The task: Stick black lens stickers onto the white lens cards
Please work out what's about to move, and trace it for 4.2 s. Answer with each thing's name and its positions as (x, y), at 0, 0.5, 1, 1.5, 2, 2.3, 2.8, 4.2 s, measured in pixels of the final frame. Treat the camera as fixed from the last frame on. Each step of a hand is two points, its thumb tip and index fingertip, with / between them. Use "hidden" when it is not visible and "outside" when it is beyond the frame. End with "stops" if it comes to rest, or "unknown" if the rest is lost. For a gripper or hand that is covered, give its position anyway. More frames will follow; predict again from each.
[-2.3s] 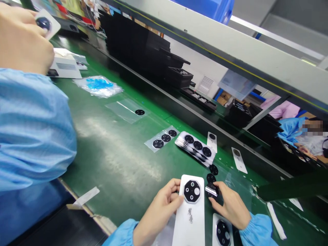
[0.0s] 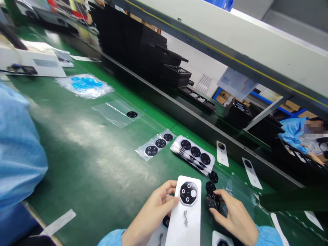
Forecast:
white phone-back lens card: (185, 217) (187, 221) (187, 222) (188, 226) (188, 226) (188, 227) (189, 228) (186, 225)
round black lens sticker: (213, 201) (214, 194) (213, 193) (194, 200) stops
left hand: (185, 197)/(187, 189) (188, 200)/(190, 191) (187, 201)/(189, 192) (189, 203)/(192, 195) (188, 205)/(191, 197) (189, 204)/(192, 194) (191, 201)/(195, 197) (190, 199)/(190, 195)
right hand: (215, 207)/(214, 195) (217, 203)/(214, 188) (216, 202)/(214, 187) (199, 211)/(196, 193) (199, 210)/(194, 194) (198, 211)/(193, 194) (199, 209)/(194, 196) (198, 209)/(192, 191)

